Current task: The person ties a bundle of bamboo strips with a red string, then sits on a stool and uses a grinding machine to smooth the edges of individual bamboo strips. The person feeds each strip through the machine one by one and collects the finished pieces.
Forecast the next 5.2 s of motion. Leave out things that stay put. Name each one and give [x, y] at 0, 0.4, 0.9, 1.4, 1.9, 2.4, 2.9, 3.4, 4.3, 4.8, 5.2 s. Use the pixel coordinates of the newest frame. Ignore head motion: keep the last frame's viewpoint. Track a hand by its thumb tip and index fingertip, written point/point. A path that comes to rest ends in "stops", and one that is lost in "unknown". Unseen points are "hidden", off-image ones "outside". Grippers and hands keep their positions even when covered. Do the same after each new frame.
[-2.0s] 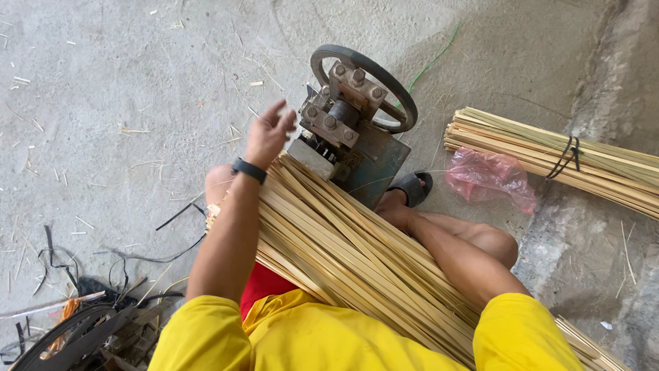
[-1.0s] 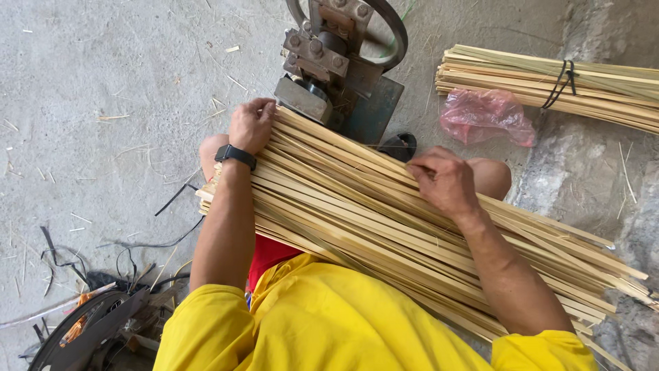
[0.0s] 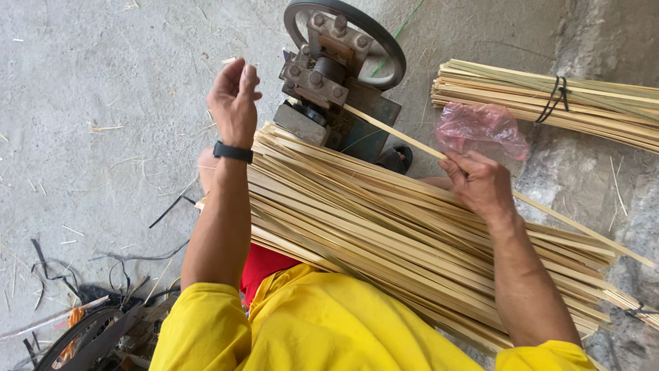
bunch of thin split bamboo strips: hidden hidden hidden hidden hidden [211, 76] [219, 72] [228, 70] [224, 54] [219, 62] [245, 65]
bamboo strip: [474, 170] [294, 75] [167, 44] [242, 66] [245, 63] hidden hidden hidden hidden hidden hidden
bamboo strip: hidden hidden [523, 182] [369, 117] [208, 31] hidden hidden hidden hidden hidden hidden
bamboo strip: hidden hidden hidden hidden hidden hidden [504, 193] [499, 180] [185, 30] hidden hidden
bamboo strip: hidden hidden hidden hidden hidden hidden [462, 227] [462, 227] [514, 183] [490, 172] [356, 107]
left hand: [251, 68]/[241, 60] [253, 40]/[258, 32] [147, 28]/[145, 10] [247, 43]/[253, 50] [238, 35]/[252, 36] [190, 48]/[214, 44] [215, 58]/[227, 58] [245, 54]/[245, 56] [217, 29]/[230, 36] [221, 43]/[232, 57] [248, 41]/[257, 50]
right hand: [440, 163]/[444, 156] [407, 190]/[408, 186] [505, 175]/[508, 174] [405, 176]/[406, 162] [417, 180]/[419, 175] [435, 191]/[437, 183] [496, 185]/[500, 184] [466, 162]/[469, 165] [466, 162]/[470, 153] [436, 151]/[442, 142] [392, 177]/[393, 162]

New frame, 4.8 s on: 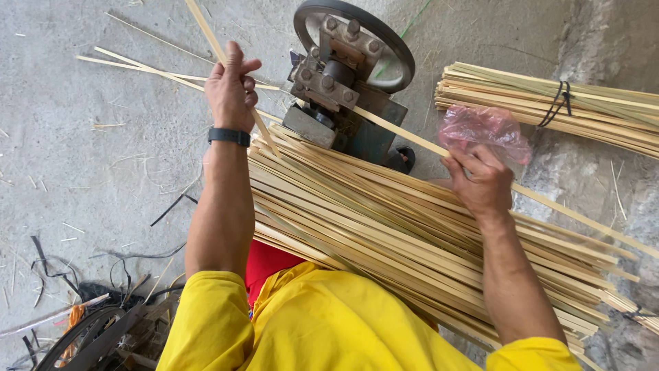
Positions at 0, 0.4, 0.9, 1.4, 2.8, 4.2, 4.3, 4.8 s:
bunch of thin split bamboo strips: [227, 64] [252, 67] [237, 62] [212, 68] [217, 56] [227, 58] [237, 60] [230, 50]
bamboo strip: [494, 178] [362, 111] [234, 38] hidden hidden hidden hidden hidden
bamboo strip: hidden hidden hidden hidden hidden [437, 151] [388, 127] [221, 26]
left hand: [229, 45]/[239, 59] [256, 44]/[264, 53] [229, 26]/[239, 31] [203, 40]/[219, 47] [209, 32]/[227, 41] [232, 36]/[236, 47] [245, 39]/[247, 49] [234, 27]/[242, 38]
right hand: [441, 156]/[447, 148] [397, 181]/[399, 166] [418, 186]/[420, 173] [497, 185]/[500, 182] [440, 159]/[444, 151] [420, 172]/[427, 161] [414, 178]/[416, 166] [474, 182]/[474, 182]

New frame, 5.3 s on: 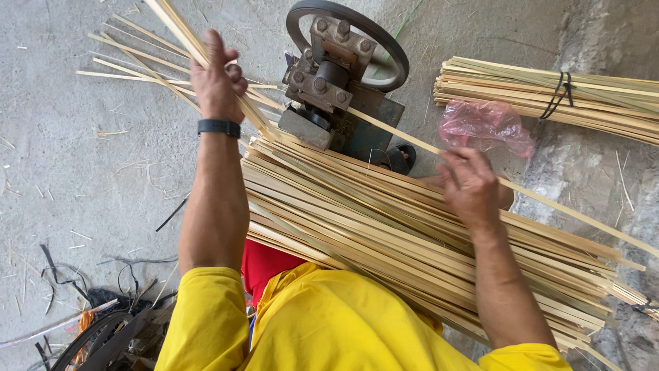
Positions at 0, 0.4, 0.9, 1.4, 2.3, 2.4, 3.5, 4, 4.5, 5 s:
bunch of thin split bamboo strips: [206, 60] [239, 61] [198, 54] [213, 61] [192, 53] [199, 54] [175, 56] [224, 59] [228, 60] [185, 47]
bamboo strip: [494, 177] [309, 89] [201, 44] hidden hidden hidden hidden hidden hidden hidden
bamboo strip: hidden hidden [523, 181] [371, 118] hidden hidden hidden hidden hidden hidden
bamboo strip: hidden hidden [513, 213] [510, 211] [497, 176] [449, 153] hidden hidden hidden hidden
bamboo strip: hidden hidden hidden hidden hidden hidden [506, 175] [429, 147] [242, 53] hidden
left hand: [209, 35]/[216, 44] [249, 40]/[250, 49] [190, 27]/[203, 38] [235, 45]/[228, 48] [194, 29]/[204, 42] [202, 32]/[211, 45] [162, 31]/[182, 38] [237, 40]/[238, 45] [232, 36]/[236, 44] [170, 20]/[186, 30]
right hand: [437, 166]/[442, 158] [410, 185]/[413, 182] [506, 176]/[513, 174] [416, 170]/[419, 166] [412, 145]/[418, 138] [401, 146]/[406, 133] [505, 167]/[510, 173] [443, 167]/[452, 157] [413, 184]/[419, 178] [592, 246]/[607, 257]

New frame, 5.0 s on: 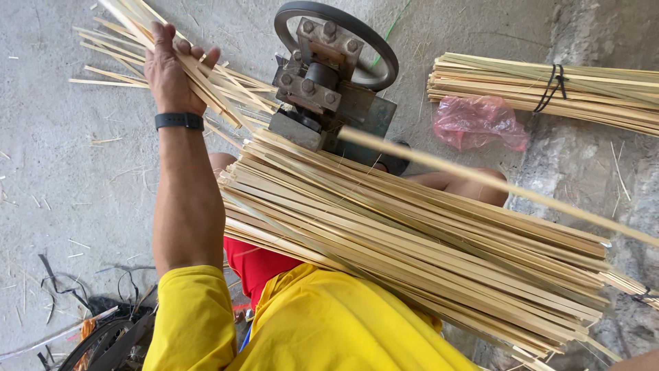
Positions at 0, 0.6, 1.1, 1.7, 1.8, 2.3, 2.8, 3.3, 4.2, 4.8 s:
bunch of thin split bamboo strips: [173, 52] [211, 66] [230, 67] [204, 66] [202, 72] [191, 66] [216, 67] [230, 66] [225, 66] [209, 65]
bamboo strip: [515, 190] [395, 130] [224, 44] [141, 39] [133, 41] hidden hidden hidden hidden hidden
bamboo strip: hidden hidden hidden hidden hidden [488, 182] [435, 148] [230, 56] hidden hidden
bamboo strip: hidden hidden hidden hidden hidden hidden hidden [453, 188] [339, 107] [184, 42]
left hand: [157, 26]/[174, 35] [222, 45]/[220, 50] [233, 42]/[233, 47] [202, 40]/[207, 49] [190, 39]/[198, 50] [190, 47]/[201, 56] [231, 50]/[227, 53] [234, 45]/[239, 53] [226, 42]/[233, 47] [204, 42]/[215, 44]
right hand: [589, 237]/[604, 247] [532, 188]/[543, 191] [400, 182]/[402, 178] [387, 204]/[407, 182] [397, 197]/[412, 181] [482, 184]/[483, 182] [414, 172]/[422, 157] [439, 181]/[441, 181] [402, 190]/[406, 177] [493, 184]/[496, 186]

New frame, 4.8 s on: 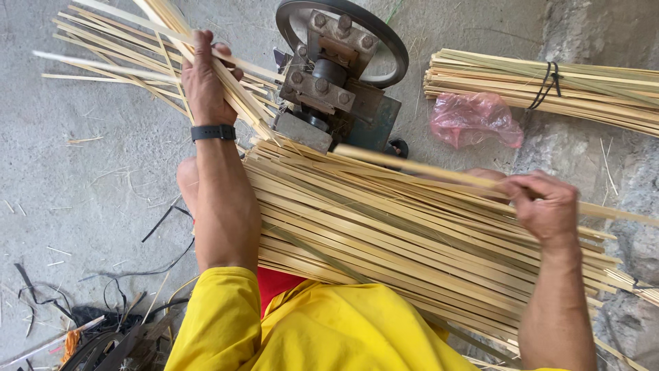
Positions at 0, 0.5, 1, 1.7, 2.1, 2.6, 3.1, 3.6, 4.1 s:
bunch of thin split bamboo strips: [203, 60] [214, 60] [221, 64] [197, 59] [220, 59] [180, 62] [203, 61] [223, 61] [193, 55]
bamboo strip: [505, 187] [441, 145] [232, 43] hidden hidden hidden hidden hidden hidden
bamboo strip: hidden hidden [485, 178] [397, 130] [234, 51] hidden hidden hidden hidden
bamboo strip: hidden hidden hidden hidden [455, 191] [521, 174] [493, 168] [269, 71] hidden
left hand: [198, 35]/[209, 37] [217, 37]/[219, 39] [223, 35]/[225, 39] [196, 37]/[207, 44] [223, 35]/[224, 31] [174, 37]/[187, 45] [215, 37]/[215, 38] [231, 37]/[231, 34] [190, 36]/[203, 37]
right hand: [497, 183]/[500, 185] [433, 168]/[437, 159] [463, 179]/[463, 177] [414, 174]/[416, 165] [433, 184]/[433, 181] [524, 169]/[528, 172] [471, 165]/[474, 157] [419, 187]/[422, 182] [503, 188]/[511, 176]

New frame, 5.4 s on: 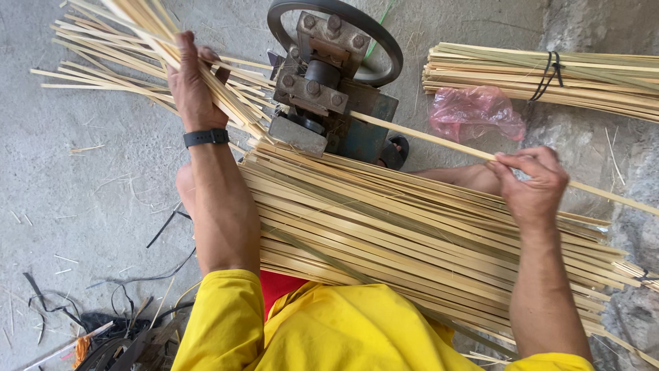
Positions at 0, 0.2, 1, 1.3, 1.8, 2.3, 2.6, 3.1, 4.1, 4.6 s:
bunch of thin split bamboo strips: [185, 60] [166, 66] [207, 66] [176, 65] [209, 67] [206, 63] [191, 62] [179, 61] [192, 60] [193, 61]
bamboo strip: [510, 163] [481, 164] [158, 38] hidden hidden hidden hidden hidden hidden hidden
bamboo strip: hidden hidden [488, 190] [512, 168] [369, 120] [155, 35] hidden hidden hidden hidden
bamboo strip: hidden hidden hidden hidden hidden hidden [485, 195] [496, 170] [134, 26] hidden
bamboo strip: hidden hidden hidden hidden hidden hidden hidden hidden [487, 193] [501, 173]
left hand: [182, 40]/[193, 40] [169, 41]/[181, 49] [206, 39]/[209, 43] [171, 42]/[183, 53] [221, 44]/[213, 43] [219, 43]/[215, 44] [194, 41]/[199, 47] [190, 45]/[194, 46] [197, 42]/[204, 49] [210, 48]/[205, 44]
right hand: [489, 162]/[497, 157] [445, 158]/[448, 150] [461, 186]/[465, 182] [513, 170]/[519, 166] [420, 178]/[423, 171] [416, 191]/[417, 177] [462, 188]/[466, 186] [478, 166]/[484, 159] [465, 191]/[468, 187] [500, 169]/[502, 171]

